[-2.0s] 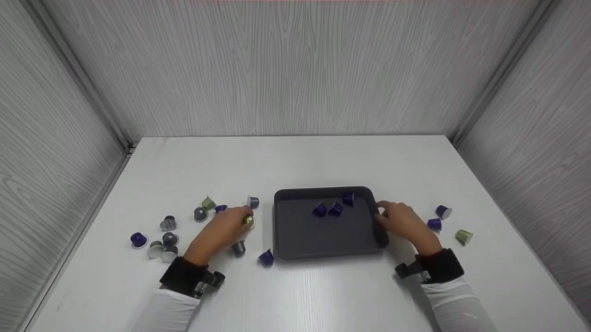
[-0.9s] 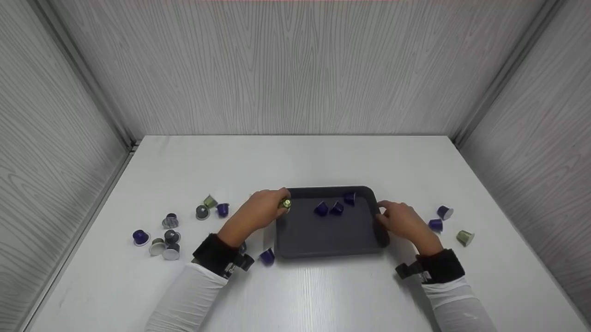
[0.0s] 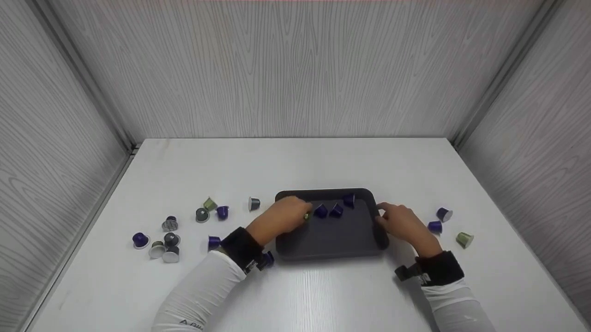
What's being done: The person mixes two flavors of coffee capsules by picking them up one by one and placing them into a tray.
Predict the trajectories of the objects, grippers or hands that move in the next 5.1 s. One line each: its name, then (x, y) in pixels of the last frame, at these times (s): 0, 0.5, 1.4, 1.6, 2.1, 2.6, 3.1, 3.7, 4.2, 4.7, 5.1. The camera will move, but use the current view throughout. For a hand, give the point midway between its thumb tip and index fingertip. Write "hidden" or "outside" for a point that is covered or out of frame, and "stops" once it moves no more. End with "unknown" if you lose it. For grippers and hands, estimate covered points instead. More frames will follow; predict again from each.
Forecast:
purple coffee capsule: (268, 260) (268, 260) (268, 260) (268, 260) (268, 260) (268, 260) (268, 260) (265, 257) (263, 254) (261, 255) (262, 250)
left hand: (301, 211) (304, 216) (305, 217) (306, 219) (293, 217) (277, 224) (276, 235) (275, 237) (264, 250) (255, 253) (257, 244)

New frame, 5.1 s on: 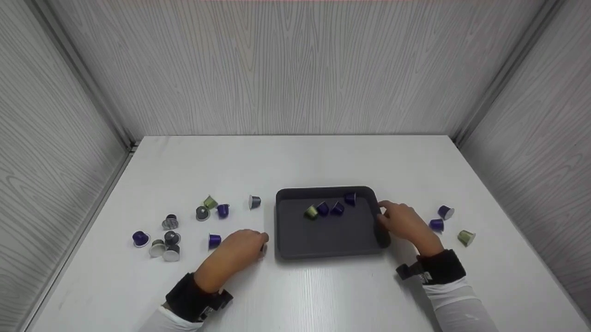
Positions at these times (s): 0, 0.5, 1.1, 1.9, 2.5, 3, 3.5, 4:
purple coffee capsule: (263, 248) (266, 239) (282, 226) (298, 235) (301, 244) (304, 249) stops
left hand: (258, 242) (264, 236) (281, 223) (297, 233) (296, 239) (293, 233) (284, 233) (273, 231)

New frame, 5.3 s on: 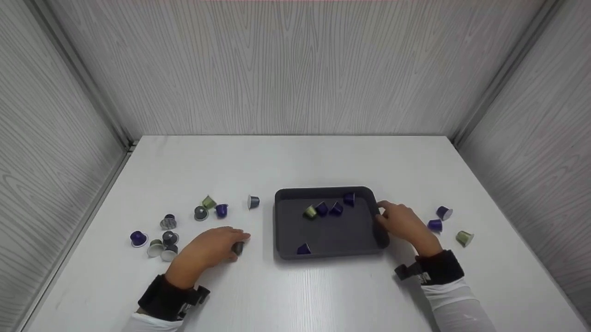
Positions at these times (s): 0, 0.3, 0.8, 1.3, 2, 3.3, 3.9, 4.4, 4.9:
gray coffee capsule: (237, 247) (239, 246) (239, 243) (240, 238) (253, 214) (298, 211) (297, 221) (295, 227) (295, 228)
left hand: (238, 242) (238, 238) (238, 237) (237, 233) (251, 210) (296, 207) (295, 217) stops

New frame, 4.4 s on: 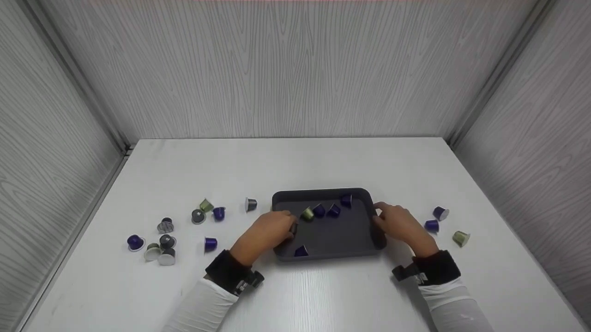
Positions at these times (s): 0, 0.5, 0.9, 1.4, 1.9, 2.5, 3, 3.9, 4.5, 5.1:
left hand: (289, 225) (290, 222) (289, 213) (282, 197) (267, 188) (253, 199) (243, 207) (255, 196) (270, 193) (283, 197)

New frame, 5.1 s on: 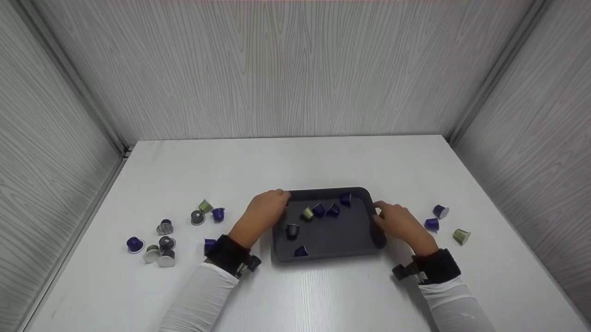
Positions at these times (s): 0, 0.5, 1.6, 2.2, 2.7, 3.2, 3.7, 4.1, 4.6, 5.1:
left hand: (283, 197) (282, 201) (282, 203) (276, 203) (263, 201) (242, 201) (227, 204) (216, 207) (215, 210) (229, 205)

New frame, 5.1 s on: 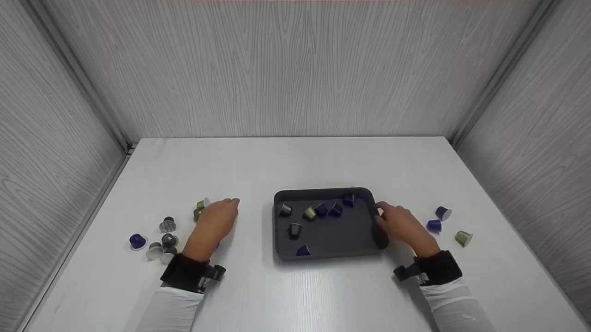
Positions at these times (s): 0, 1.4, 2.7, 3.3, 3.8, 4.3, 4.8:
left hand: (232, 203) (276, 195) (310, 232) (309, 227) (302, 213) (292, 198) (277, 191)

